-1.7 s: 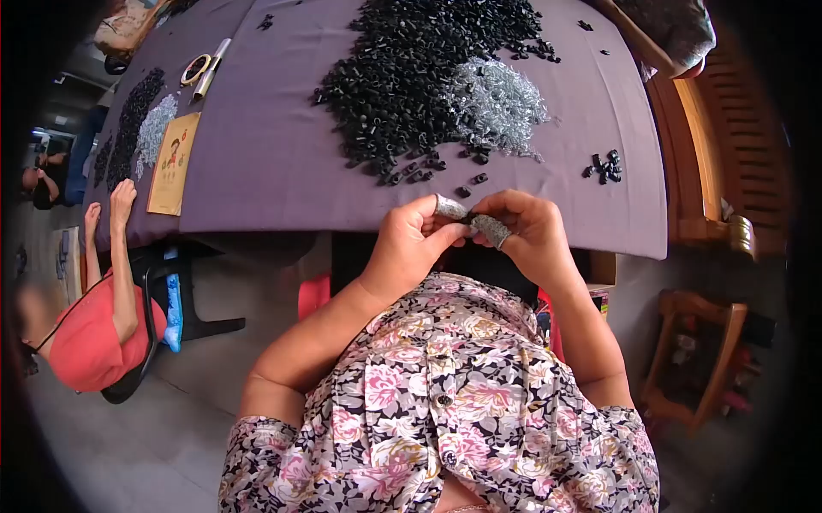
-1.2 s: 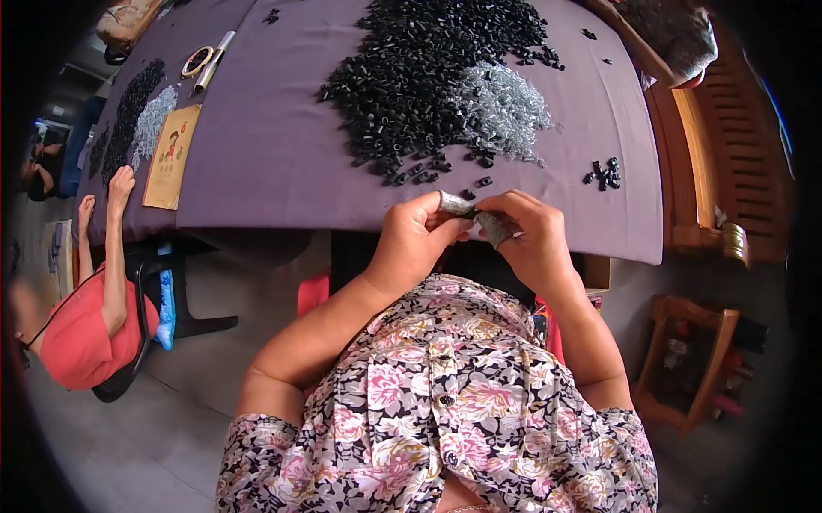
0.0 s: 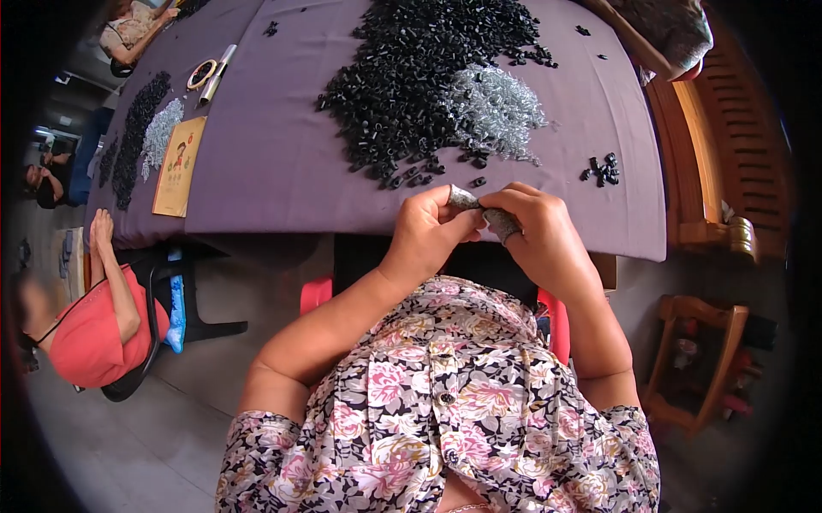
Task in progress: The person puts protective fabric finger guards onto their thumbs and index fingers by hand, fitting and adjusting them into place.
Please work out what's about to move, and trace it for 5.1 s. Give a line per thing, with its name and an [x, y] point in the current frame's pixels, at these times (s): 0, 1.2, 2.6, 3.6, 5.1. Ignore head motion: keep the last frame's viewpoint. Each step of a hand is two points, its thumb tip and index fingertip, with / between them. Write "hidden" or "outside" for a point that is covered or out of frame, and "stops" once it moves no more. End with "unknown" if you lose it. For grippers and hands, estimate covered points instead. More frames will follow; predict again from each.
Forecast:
left hand: [480, 210]/[481, 210] [455, 221]/[468, 230] [467, 218]/[483, 229] [470, 217]/[486, 228] [481, 210]/[496, 223]
right hand: [508, 226]/[489, 203] [467, 243]/[461, 214] [474, 246]/[465, 200] [480, 242]/[468, 199] [494, 229]/[474, 188]

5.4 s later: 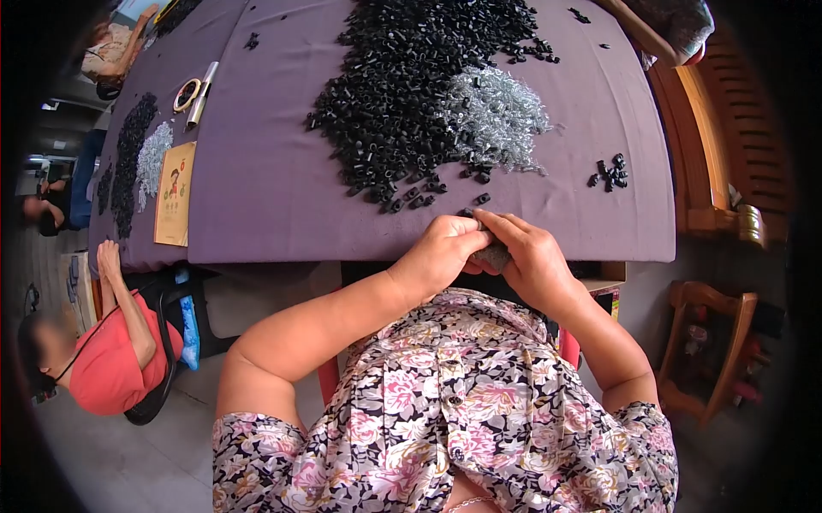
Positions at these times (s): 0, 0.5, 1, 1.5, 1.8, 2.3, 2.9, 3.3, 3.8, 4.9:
left hand: [490, 234]/[504, 246] [493, 247]/[505, 259] [494, 254]/[502, 268] [481, 259]/[490, 269] [479, 253]/[491, 261] [479, 232]/[498, 231] [484, 234]/[501, 238] [487, 234]/[507, 237] [494, 238]/[512, 242] [481, 242]/[495, 255]
right hand: [495, 255]/[480, 212] [519, 258]/[499, 238] [522, 267]/[505, 247] [508, 273]/[492, 256] [505, 269]/[489, 252] [493, 264]/[485, 218] [504, 256]/[491, 218] [502, 254]/[490, 219] [508, 257]/[494, 220] [488, 262]/[475, 233]

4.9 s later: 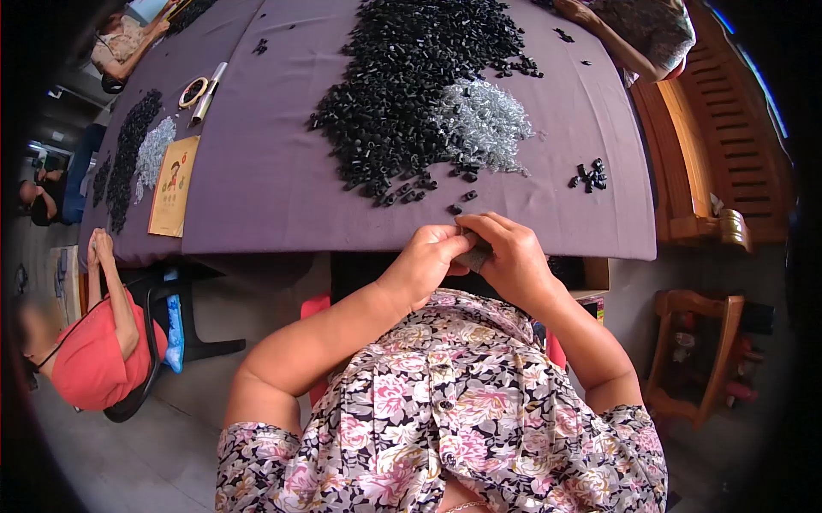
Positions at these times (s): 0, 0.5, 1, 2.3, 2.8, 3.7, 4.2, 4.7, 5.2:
left hand: [469, 231]/[483, 244] [467, 230]/[487, 243] [486, 239]/[500, 256] [471, 233]/[485, 248] [469, 238]/[484, 250] [470, 245]/[481, 260] [475, 247]/[489, 260] [479, 241]/[490, 253] [478, 248]/[487, 265]
right hand: [476, 250]/[464, 221] [482, 252]/[470, 218] [498, 258]/[483, 225] [479, 256]/[471, 219] [482, 258]/[470, 226] [482, 267]/[470, 231] [490, 270]/[474, 234] [490, 263]/[475, 226] [484, 269]/[475, 239]

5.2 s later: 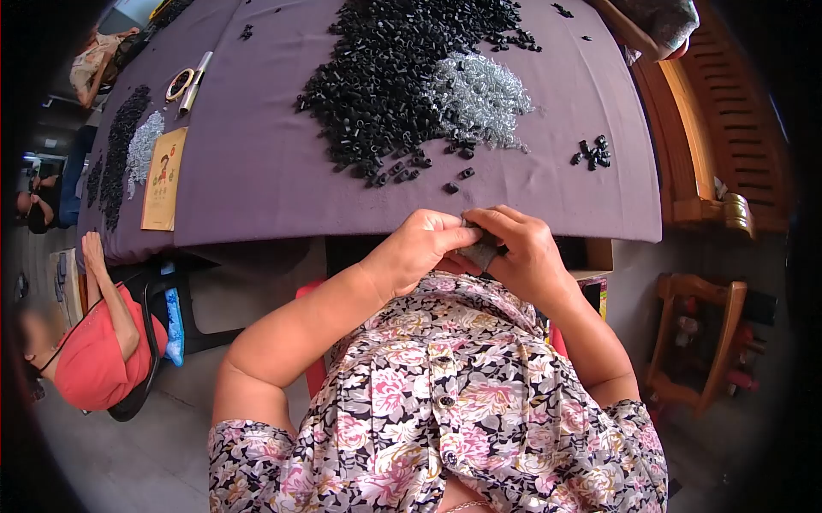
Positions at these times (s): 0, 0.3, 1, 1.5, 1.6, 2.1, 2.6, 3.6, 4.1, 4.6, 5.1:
left hand: [475, 228]/[486, 246] [478, 232]/[487, 250] [476, 226]/[489, 241] [470, 223]/[489, 227] [471, 225]/[491, 227] [475, 235]/[496, 239] [471, 227]/[489, 228] [472, 217]/[486, 216] [466, 204]/[482, 203] [468, 223]/[474, 221] [471, 225]/[475, 218]
right hand: [483, 251]/[472, 219] [485, 252]/[480, 226] [489, 246]/[470, 214] [470, 247]/[465, 203] [472, 250]/[467, 205] [487, 250]/[475, 211] [482, 252]/[473, 205] [479, 237]/[469, 197] [478, 233]/[464, 187] [494, 231]/[475, 204] [491, 240]/[479, 213]

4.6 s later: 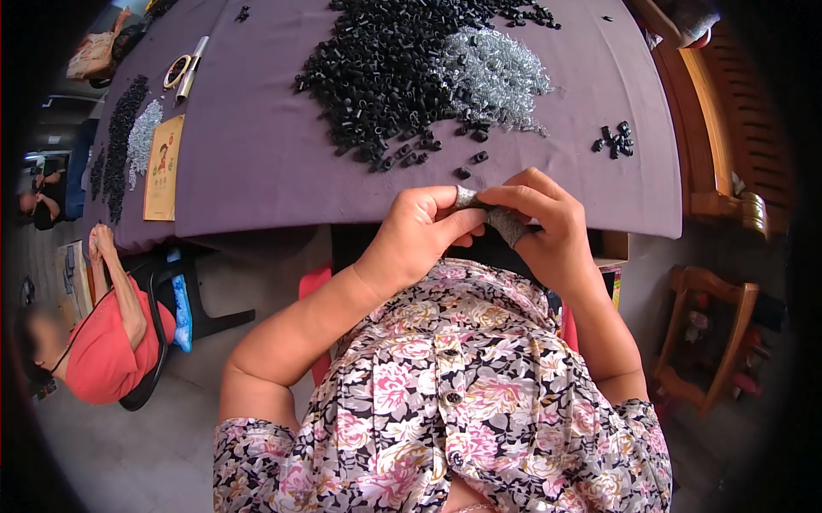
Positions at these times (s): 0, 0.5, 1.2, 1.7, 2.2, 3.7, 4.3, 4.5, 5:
small black plastic part: [479, 201] [485, 204] [492, 210] [496, 217] [504, 234] [494, 235] [489, 219] [491, 218] [485, 221]
left hand: [480, 215]/[487, 213] [484, 217]/[488, 209] [485, 221]/[490, 210] [486, 227]/[491, 219] [492, 239]/[495, 235] [490, 243]/[493, 236] [484, 226]/[489, 220] stops
right hand: [509, 224]/[489, 195] [505, 234]/[493, 204] [507, 223]/[500, 203] [508, 231]/[501, 211] [526, 241]/[514, 229] [510, 243]/[503, 226] [510, 236]/[498, 214] [509, 234]/[497, 212] [505, 237]/[491, 212]

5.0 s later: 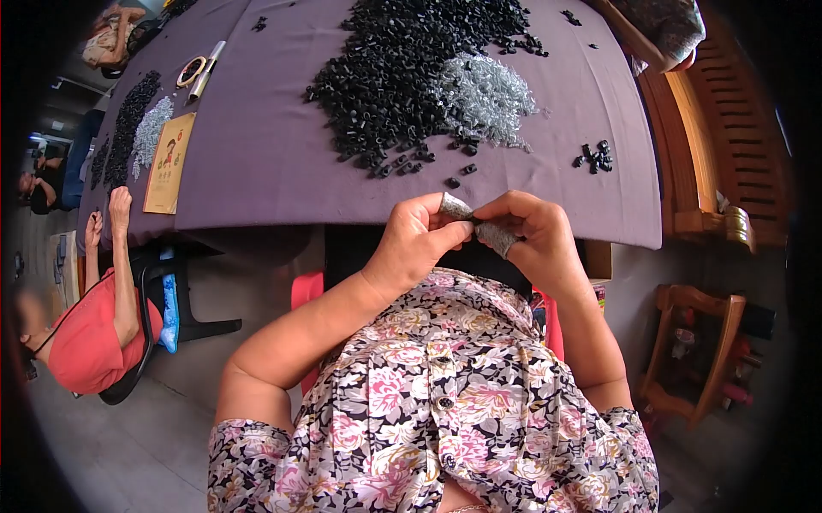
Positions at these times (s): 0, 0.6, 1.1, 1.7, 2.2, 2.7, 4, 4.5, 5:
left hand: [469, 226]/[474, 221] [455, 199]/[470, 191] [457, 206]/[473, 213] [464, 214]/[480, 225] [461, 216]/[478, 225] [459, 220]/[474, 228] [461, 214]/[475, 222] [466, 220]/[481, 235] [451, 191]/[460, 181]
right hand: [491, 238]/[479, 214] [465, 218]/[462, 167] [471, 227]/[456, 180] [468, 235]/[455, 191] [473, 241]/[457, 194] [476, 238]/[459, 196] [463, 234]/[457, 192] [472, 241]/[457, 202] [576, 178]/[576, 151]

